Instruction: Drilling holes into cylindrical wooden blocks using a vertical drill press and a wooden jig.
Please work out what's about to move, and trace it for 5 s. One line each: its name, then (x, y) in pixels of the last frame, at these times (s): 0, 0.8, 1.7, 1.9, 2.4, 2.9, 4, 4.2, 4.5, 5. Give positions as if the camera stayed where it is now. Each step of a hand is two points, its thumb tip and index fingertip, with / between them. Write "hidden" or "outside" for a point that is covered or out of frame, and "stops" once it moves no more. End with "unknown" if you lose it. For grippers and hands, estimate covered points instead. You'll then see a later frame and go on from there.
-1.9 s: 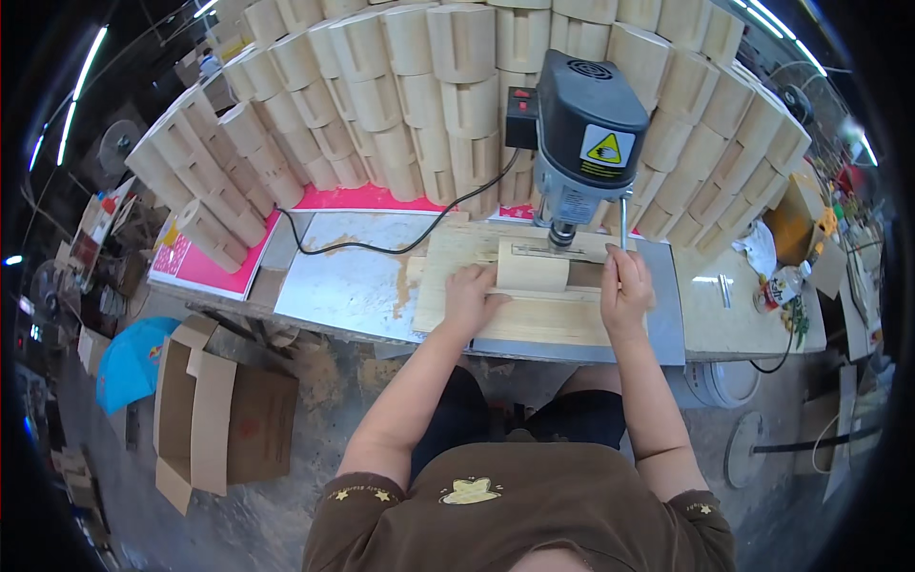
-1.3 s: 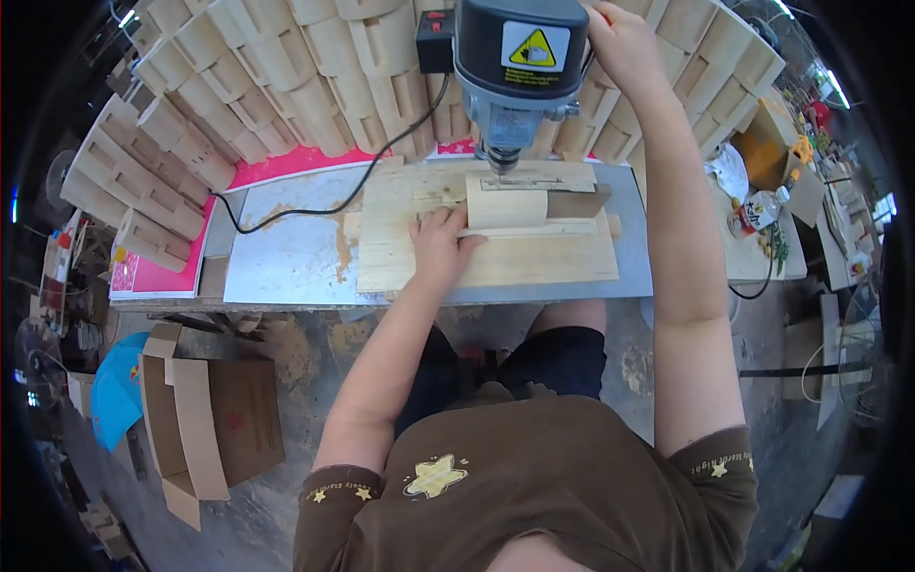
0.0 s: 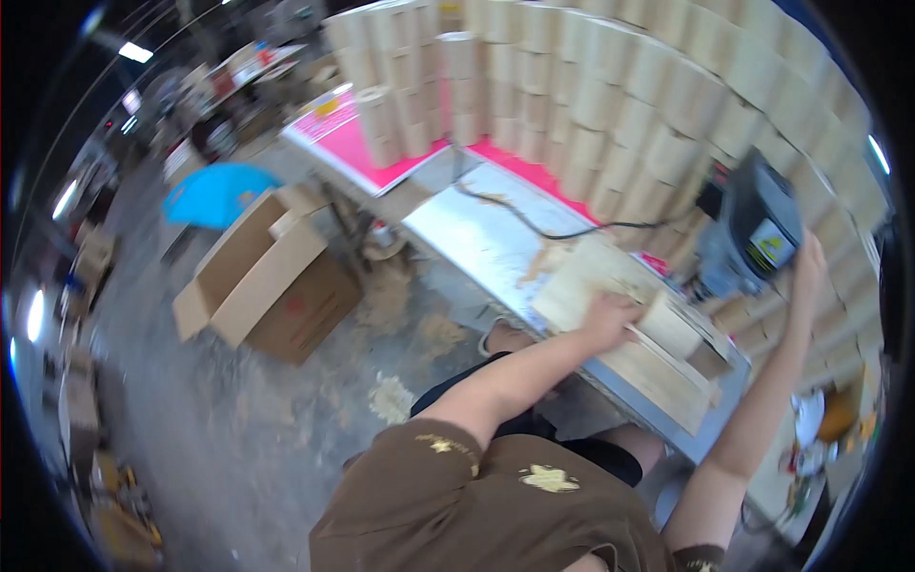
cylindrical wooden block: (672, 325) (608, 291) (625, 328) (645, 343) (660, 328) (646, 315) (644, 314) (644, 313) (645, 314) (667, 330)
wooden jig with guide arm: (708, 359) (667, 345) (664, 367) (675, 374) (689, 357) (679, 346) (679, 347) (679, 347) (680, 346) (699, 362)
drill press feed lever with red knob: (791, 269) (784, 273) (784, 273) (784, 273) (784, 273) (784, 273) (749, 320) (741, 321) (762, 312) (781, 290)
left hand: (635, 342)/(644, 310) (585, 300)/(584, 282) (624, 303)/(603, 315) (638, 325)/(619, 328) (623, 356)/(632, 307) (611, 331)/(621, 299) unknown
right hand: (804, 233)/(799, 227) (694, 359)/(705, 346) (683, 373)/(697, 359) (678, 371)/(692, 357) (683, 359)/(706, 336) (726, 329)/(749, 310) (727, 345)/(732, 339) (714, 343)/(720, 336) (763, 322)/(761, 324) (801, 262)/(797, 270)

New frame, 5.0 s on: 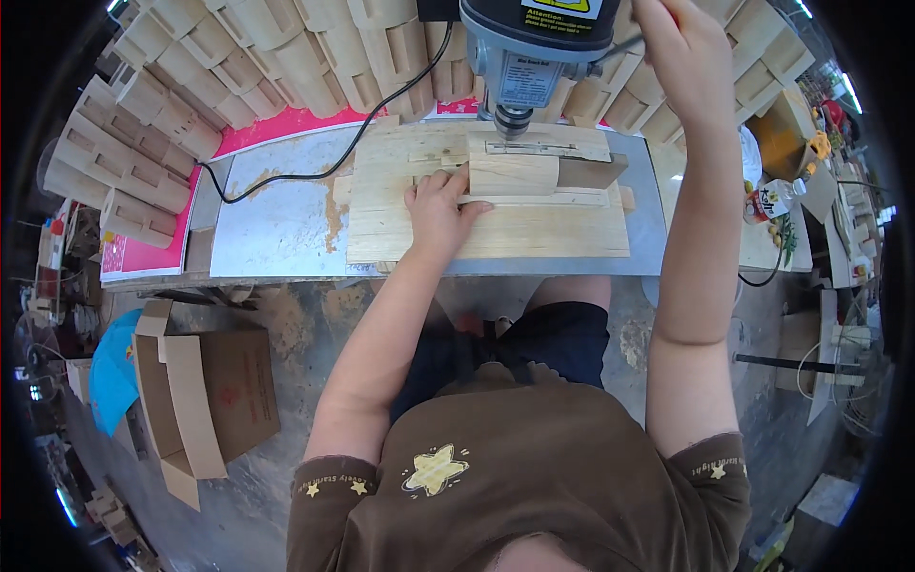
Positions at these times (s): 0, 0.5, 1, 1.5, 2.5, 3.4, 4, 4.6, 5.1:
cylindrical wooden block: (513, 166) (511, 168) (515, 166) (515, 165) (248, 236) (89, 203) stops
cylindrical wooden block: (143, 97) (143, 97) (143, 97) (143, 97) (143, 97) (143, 97) (139, 97) (161, 111) (408, 221)
wooden jig with guide arm: (575, 173) (566, 174) (579, 174) (577, 171) (533, 220) (548, 237) (547, 237) (539, 231) (535, 233)
drill press feed lever with red knob: (623, 46) (586, 109) (601, 78) (606, 33) stops
left hand: (482, 210)/(466, 169) (484, 207)/(468, 173) (487, 210)/(470, 169) (494, 201)/(474, 169) (269, 248)/(230, 245) (103, 200)/(87, 224) (156, 101)/(124, 118) (170, 113)/(140, 126) (397, 213)/(394, 191)
right hand: outside/(631, 12) (581, 152)/(579, 142) (640, 67)/(634, 64) (583, 114)/(583, 87) (589, 224)/(591, 199) (603, 248)/(605, 220) (601, 252)/(606, 226) (593, 248)/(597, 224) (590, 228)/(588, 200)

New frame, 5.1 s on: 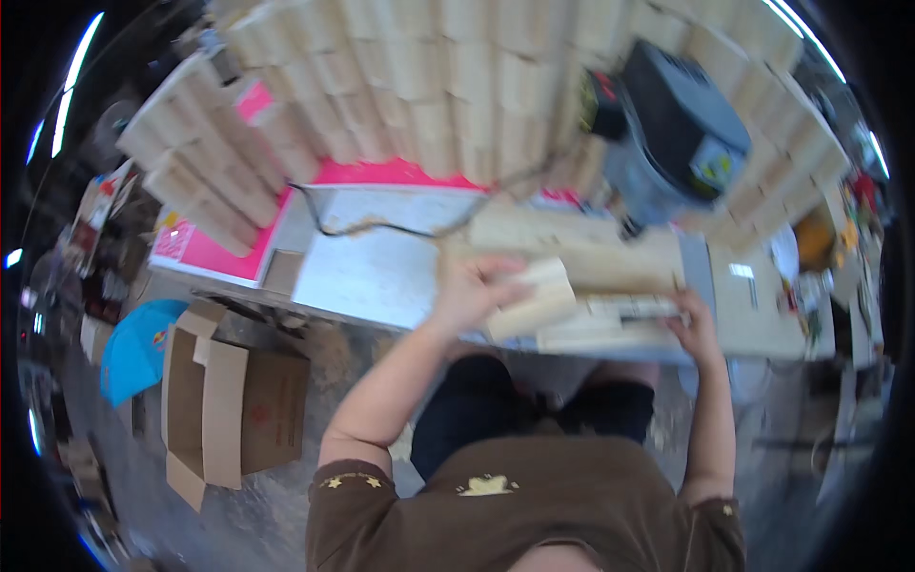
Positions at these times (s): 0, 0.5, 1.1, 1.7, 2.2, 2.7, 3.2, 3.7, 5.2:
cylindrical wooden block: (530, 297) (543, 305) (572, 314) (604, 267) (581, 257) (582, 256) (577, 256) (574, 255) (592, 258)
wooden jig with guide arm: (618, 322) (626, 315) (630, 320) (652, 281) (635, 270) (638, 269) (634, 269) (632, 268) (648, 271)
drill press feed lever with red knob: (734, 197) (734, 197) (734, 197) (734, 197) (734, 197) (732, 189) (706, 233) (715, 233) (716, 219)
left hand: (524, 289)/(522, 269) (550, 288)/(551, 274) (527, 261)/(529, 252) (583, 305)/(567, 262) (552, 294)/(549, 257) (552, 292)/(550, 256) (551, 292)/(549, 258) (550, 292)/(546, 261) (570, 293)/(566, 263)
right hand: (663, 322)/(666, 298) (661, 308)/(660, 285) (640, 321)/(644, 294) (653, 280)/(662, 255) (652, 257)/(659, 231) (737, 117)/(725, 120) (696, 256)/(692, 253) (707, 241)/(703, 243) (714, 214)/(713, 207)

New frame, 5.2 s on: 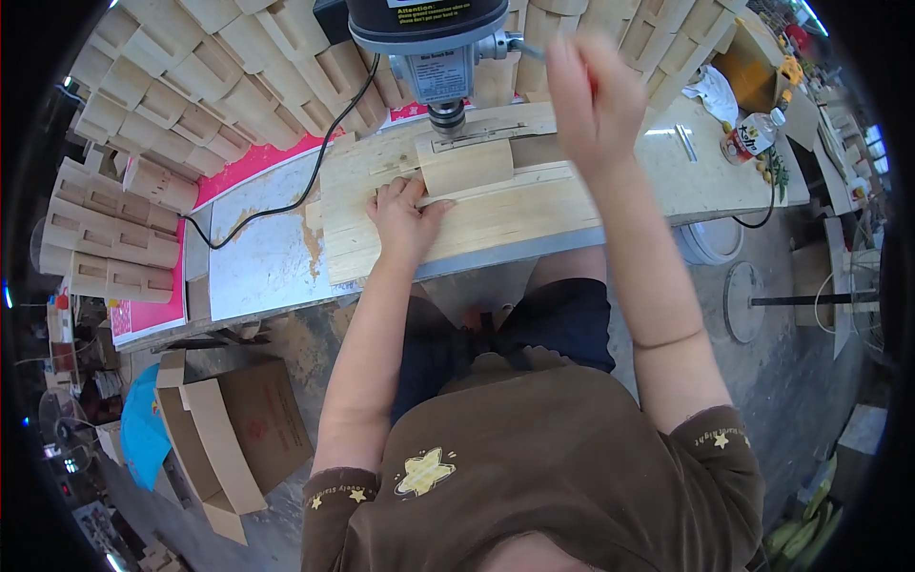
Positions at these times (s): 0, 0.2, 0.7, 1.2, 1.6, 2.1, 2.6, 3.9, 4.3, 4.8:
cylindrical wooden block: (465, 160) (476, 155) (459, 160) (361, 234) (415, 229) (464, 184) (440, 163) (440, 165) (447, 164) (466, 160)
wooden jig with guide arm: (533, 152) (546, 149) (523, 157) (481, 205) (496, 209) (527, 181) (502, 157) (507, 156) (513, 155) (531, 151)
drill press feed lever with red knob: (533, 51) (534, 7) (527, 2) (527, 2) (527, 2) (527, 2) (527, 2) (532, 76) (530, 26) (526, 34)
left hand: (448, 206)/(431, 176) (453, 202)/(436, 172) (442, 198)/(426, 175) (323, 229)/(329, 247) (381, 215)/(387, 235) (439, 223)/(416, 195) (431, 212)/(405, 174) (424, 213)/(405, 187) (433, 212)/(413, 190) (453, 205)/(433, 178)
right hand: (536, 48)/(538, 43) outside (539, 151)/(542, 127) (534, 185)/(538, 163) (538, 189)/(538, 164) (544, 177)/(546, 146) (518, 152)/(512, 119) (526, 127)/(520, 106) outside outside/(552, 4)

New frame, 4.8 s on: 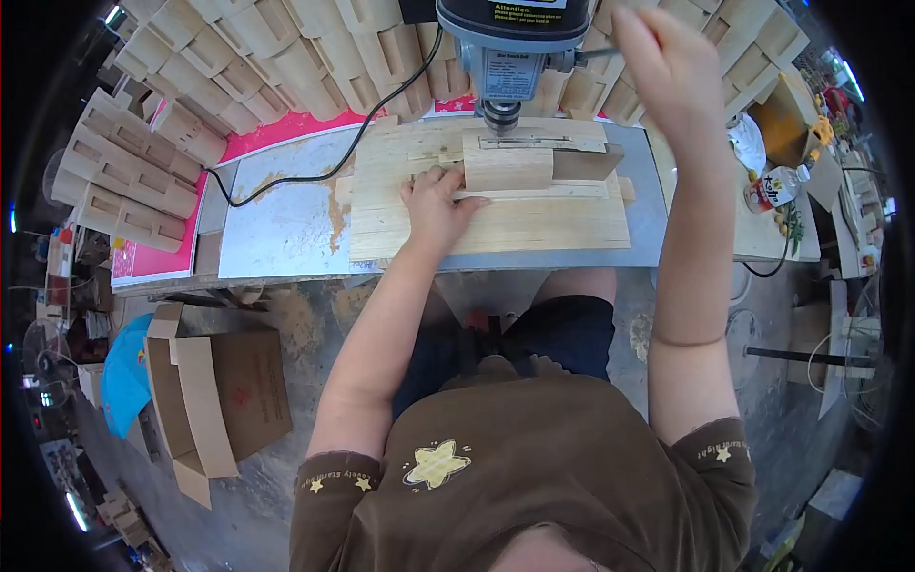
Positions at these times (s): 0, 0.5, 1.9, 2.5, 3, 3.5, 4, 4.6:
cylindrical wooden block: (508, 160) (517, 158) (428, 203) (323, 246) (417, 234) (446, 225) (522, 193) (486, 162)
wooden jig with guide arm: (572, 164) (567, 165) (523, 212) (493, 241) (521, 227) (530, 225) (582, 202) (550, 167)
drill press feed lever with red knob: (603, 53) (593, 97) (606, 11) stops
left hand: (487, 202)/(472, 172) (488, 201)/(473, 168) (398, 238)/(382, 211) (286, 223)/(290, 250) (387, 214)/(381, 246) (417, 199)/(414, 230) (495, 239)/(469, 194) (464, 204)/(446, 165)
right hand: (627, 19)/(629, 30) (577, 140)/(574, 134) (581, 198)/(578, 176) (557, 223)/(557, 200) (572, 210)/(571, 188) (575, 213)/(577, 189) (592, 199)/(600, 169) (571, 133)/(584, 100)

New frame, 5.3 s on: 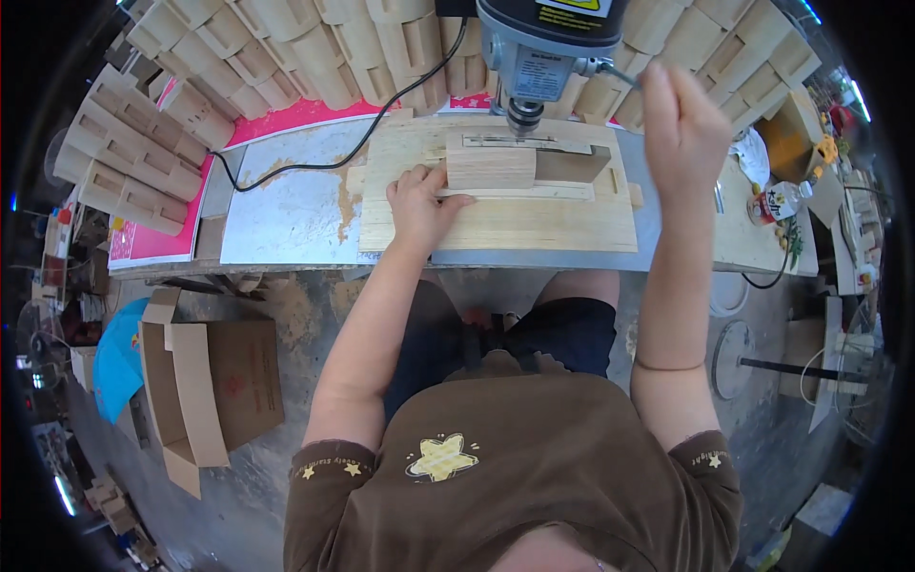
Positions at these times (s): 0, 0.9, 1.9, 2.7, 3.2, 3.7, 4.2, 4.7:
cylindrical wooden block: (490, 160) (519, 159) (526, 158) (527, 157) (319, 186) (257, 209) (111, 183) (71, 170)
wooden jig with guide arm: (556, 167) (582, 169) (576, 166) (589, 170) (528, 211) (535, 210) (542, 219) (550, 232)
drill press feed lever with red knob: (623, 77) (630, 30) (609, 102) (634, 14) (634, 14) hidden hidden hidden
left hand: (468, 202)/(453, 167) (488, 199)/(475, 163) (497, 199)/(485, 163) (507, 192)/(487, 159) (310, 214)/(293, 182) (276, 221)/(225, 215) (127, 191)/(102, 202) (78, 163)/(65, 184)
right hand: (646, 70)/(646, 73) outside (592, 142)/(588, 132) (605, 116)/(607, 98) (590, 218)/(591, 202) (597, 223)/(602, 207) (602, 234)/(607, 218) (610, 243)/(617, 230)

